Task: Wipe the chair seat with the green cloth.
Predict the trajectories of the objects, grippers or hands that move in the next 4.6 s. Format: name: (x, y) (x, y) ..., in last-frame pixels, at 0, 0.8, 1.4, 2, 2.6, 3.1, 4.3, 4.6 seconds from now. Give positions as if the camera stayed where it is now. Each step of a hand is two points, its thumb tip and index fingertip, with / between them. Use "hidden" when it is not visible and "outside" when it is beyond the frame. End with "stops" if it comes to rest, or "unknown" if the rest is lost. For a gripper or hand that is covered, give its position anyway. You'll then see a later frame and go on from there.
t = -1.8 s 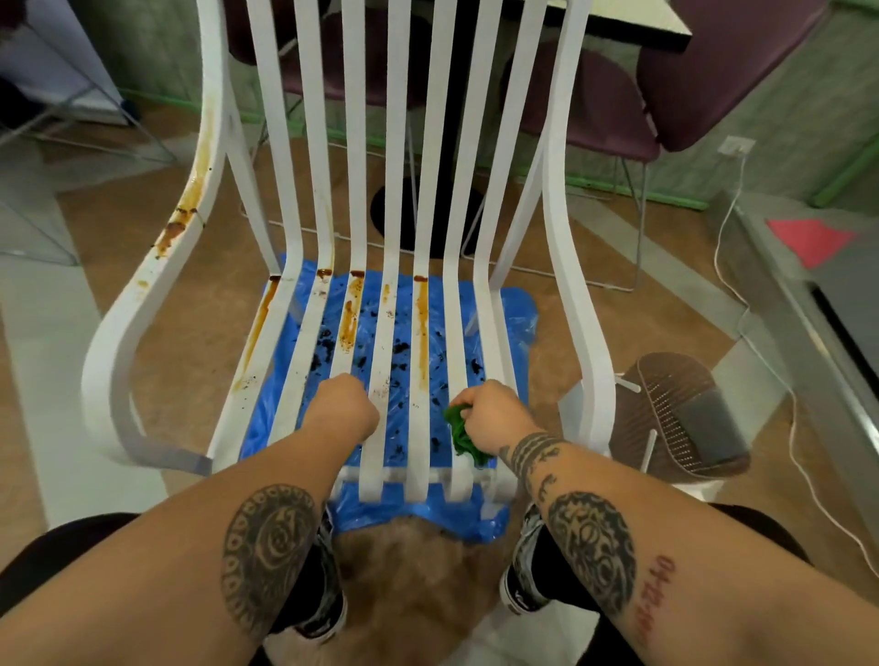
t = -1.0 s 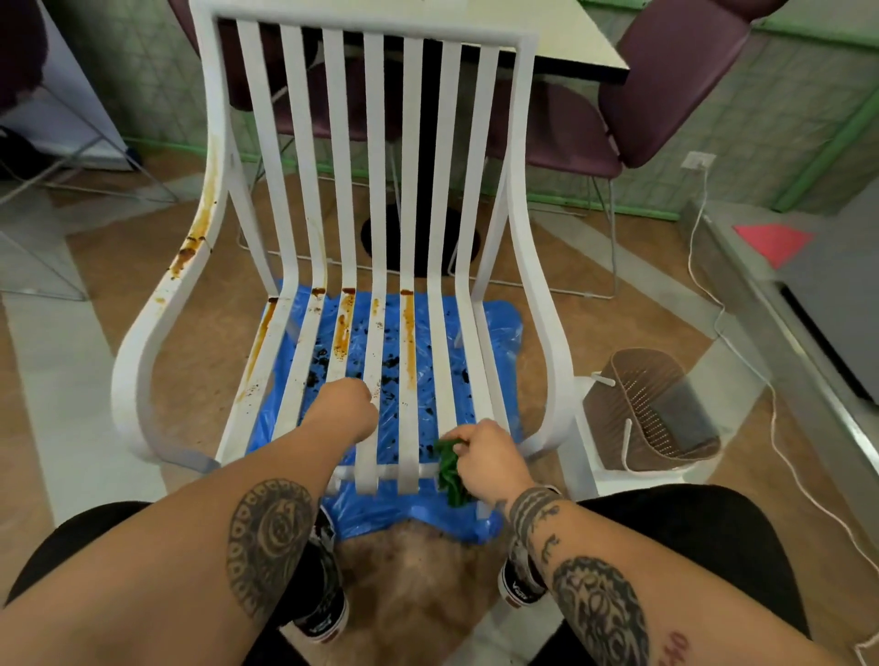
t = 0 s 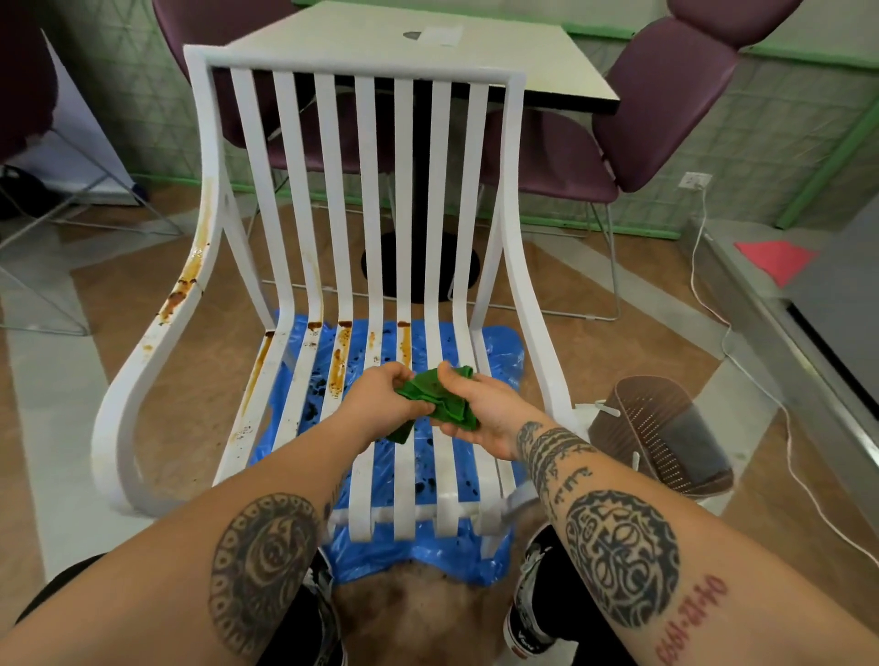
green cloth: (435, 398) (445, 379) (444, 452) (437, 420) (434, 317) (418, 337) (419, 366) (401, 392)
left hand: (435, 404)/(420, 388) (391, 335)/(444, 381) (351, 448)/(355, 447) (355, 412)/(346, 418) (380, 325)/(379, 316) (372, 326)/(372, 315) (381, 365)/(386, 358) (379, 382)/(369, 385)
right hand: (439, 367)/(434, 386) (418, 396)/(440, 356) (470, 461)/(444, 443) (451, 423)/(439, 410) (441, 321)/(437, 311) (438, 334)/(420, 332) (449, 314)/(436, 333) (407, 356)/(411, 350)

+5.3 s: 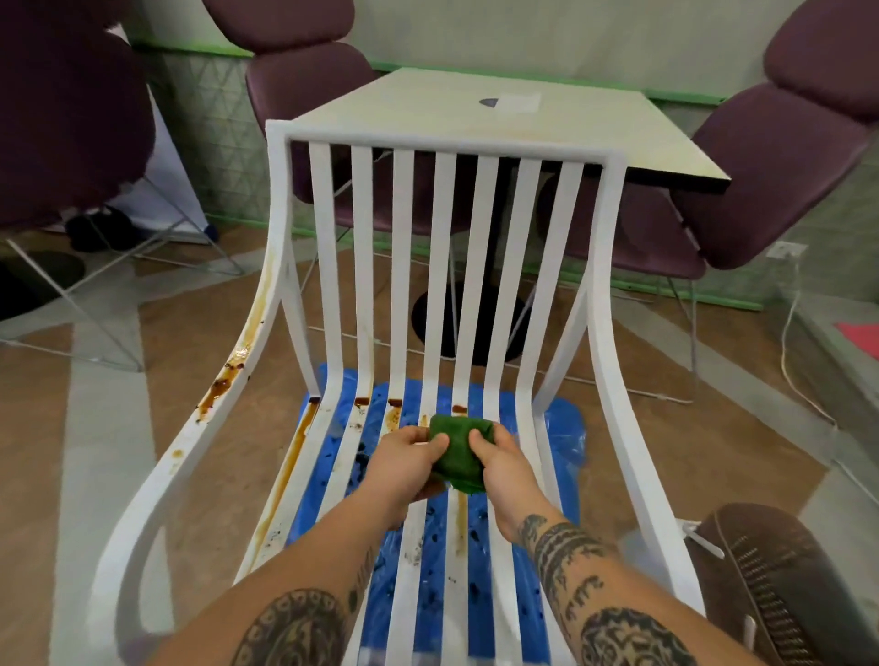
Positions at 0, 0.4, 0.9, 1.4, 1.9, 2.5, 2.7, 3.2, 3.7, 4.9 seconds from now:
green cloth: (460, 452) (480, 401) (468, 412) (472, 422) (466, 412) (455, 429) (469, 450) (462, 470) (468, 480) (471, 452)
left hand: (444, 436)/(443, 436) (422, 395)/(422, 388) (418, 399)/(429, 385) (408, 412)/(424, 386) (406, 415)/(420, 395) (410, 426)/(425, 409) (409, 429)/(424, 409) (407, 444)/(413, 427) (430, 444)/(429, 431) (465, 453)/(464, 439)
right hand: (471, 429)/(466, 423) (486, 388)/(490, 386) (466, 397)/(481, 402) (472, 402)/(484, 406) (464, 396)/(479, 402) (456, 413)/(470, 417) (462, 421)/(476, 429) (455, 451)/(472, 456) (464, 461)/(480, 465) (489, 464)/(509, 461)

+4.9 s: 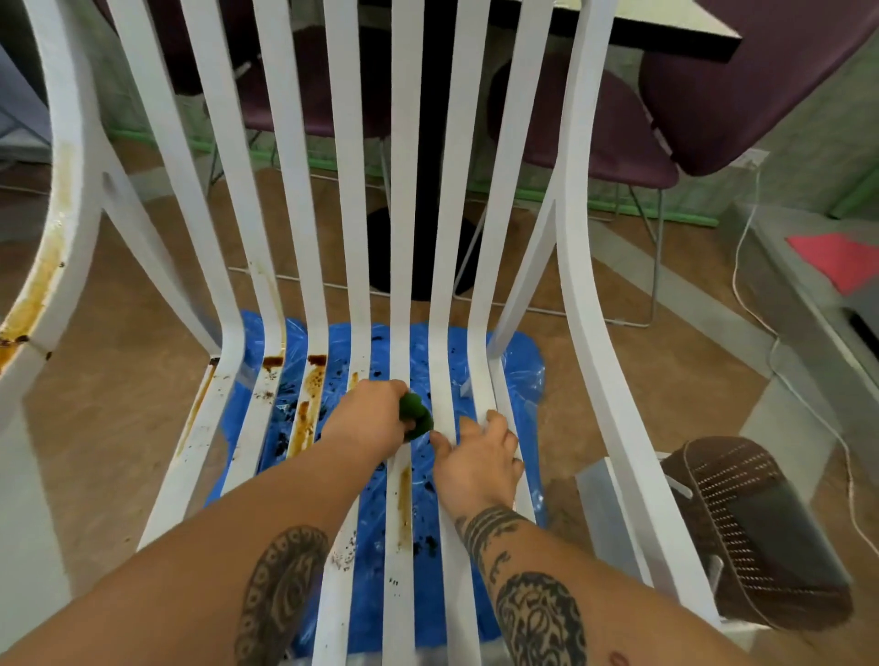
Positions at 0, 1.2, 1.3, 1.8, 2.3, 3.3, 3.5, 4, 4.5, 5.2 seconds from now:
green cloth: (415, 415) (417, 500) (409, 502) (413, 525) (415, 630) (457, 450) (465, 475) (475, 648) (467, 514) (526, 553)
left hand: (406, 418)/(405, 400) (392, 501)/(403, 486) (395, 498)/(404, 477) (389, 531)/(410, 511) (385, 643)/(409, 606) (451, 450)/(448, 438) (450, 481)/(449, 462) (460, 660)/(464, 628) (421, 516)/(440, 518) (370, 495)/(373, 460)
right hand: (436, 429)/(461, 420) (442, 468)/(479, 433) (441, 471)/(480, 434) (455, 516)/(478, 464) (478, 622)/(468, 551) (510, 489)/(511, 471) (515, 479)/(520, 455) (490, 541)/(476, 531) (472, 482)/(479, 458) (520, 504)/(527, 500)

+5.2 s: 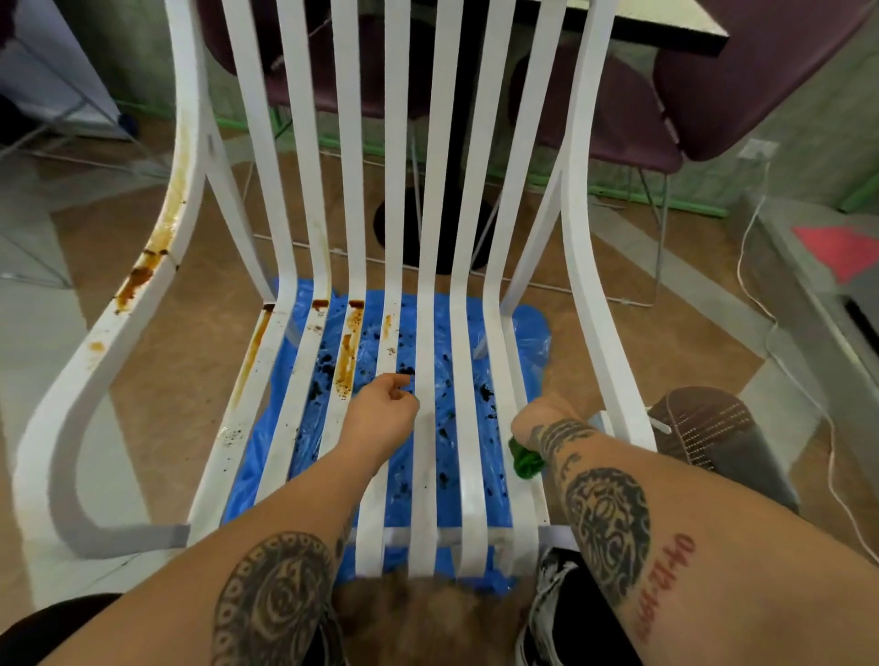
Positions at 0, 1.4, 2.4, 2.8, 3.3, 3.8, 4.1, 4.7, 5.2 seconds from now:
green cloth: (525, 459) (511, 455) (467, 398) (485, 395) (441, 408) (434, 430) (407, 426) (421, 302) (393, 299)
left hand: (405, 395)/(406, 374) (420, 410)/(428, 395) (452, 354)/(430, 376) (470, 366)/(473, 363) (405, 335)/(454, 370) (412, 376)/(423, 372) (392, 382)/(391, 382) (264, 286)/(273, 286) (284, 294)/(285, 295)
right hand: (522, 418)/(528, 421) (519, 427)/(526, 428) (525, 288)/(506, 320) (597, 156)/(563, 219) (448, 348)/(434, 341) (431, 393)/(429, 389) (402, 404)/(404, 392) (418, 285)/(426, 283) (395, 306)/(388, 295)

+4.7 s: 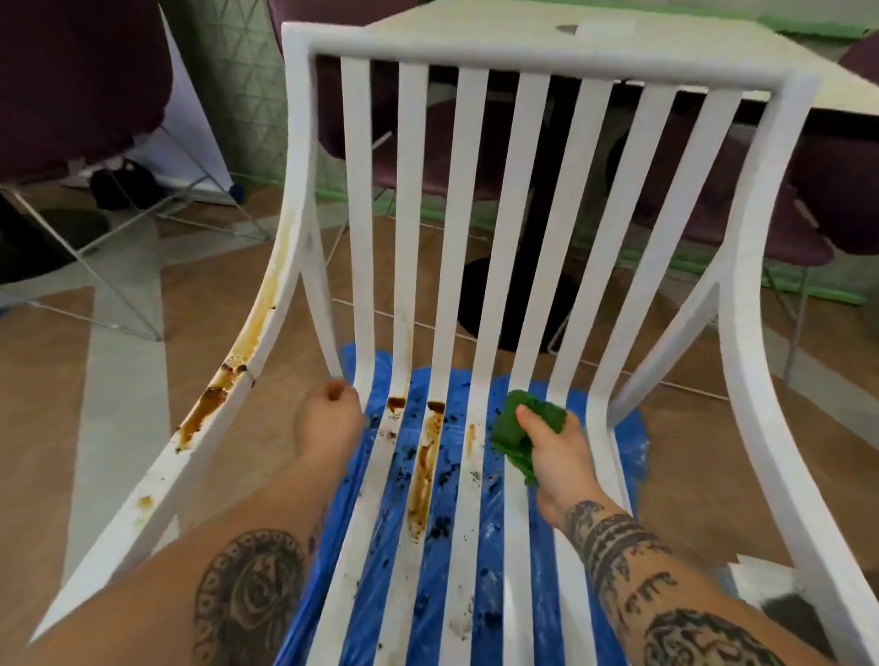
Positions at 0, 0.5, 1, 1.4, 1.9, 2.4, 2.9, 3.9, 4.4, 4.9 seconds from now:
green cloth: (522, 428) (479, 407) (468, 421) (472, 421) (468, 430) (479, 462) (484, 499) (482, 501) (480, 496) (471, 552)
left hand: (342, 391)/(352, 389) (360, 389)/(360, 387) (359, 389)/(359, 388) (360, 386)/(351, 383) (360, 387)/(354, 387) (360, 387)/(357, 392) (373, 383)/(361, 368) (407, 584)/(381, 613) (409, 579)/(387, 582) (407, 580)/(389, 593)
right hand: (520, 408)/(528, 403) (482, 417)/(474, 401) (475, 426)/(463, 417) (466, 431)/(465, 415) (469, 438)/(464, 427) (487, 471)/(466, 455) (487, 504)/(470, 491) (476, 510)/(476, 500) (479, 510)/(475, 491) (463, 552)/(460, 540)

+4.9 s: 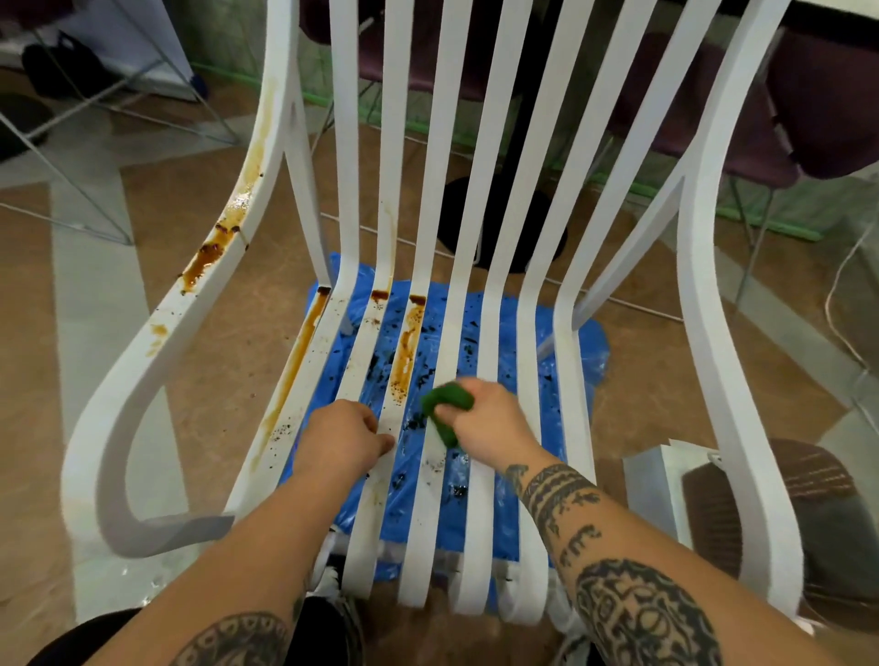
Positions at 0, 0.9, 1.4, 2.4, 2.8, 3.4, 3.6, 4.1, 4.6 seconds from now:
green cloth: (445, 408) (449, 507) (420, 559) (448, 365) (458, 251) (460, 282) (450, 311) (429, 467) (454, 501)
left hand: (389, 433)/(373, 440) (389, 438)/(371, 445) (389, 437)/(372, 448) (382, 359)/(379, 372) (397, 292)/(400, 288) (390, 289)/(392, 300) (382, 295)/(384, 306) (390, 368)/(392, 354) (424, 455)/(430, 473)
right hand: (438, 407)/(436, 399) (450, 514)/(432, 496) (437, 572)/(404, 555) (441, 366)/(432, 349) (483, 267)/(454, 241) (464, 290)/(450, 277) (460, 321)/(441, 311) (442, 480)/(418, 465) (449, 457)/(444, 476)

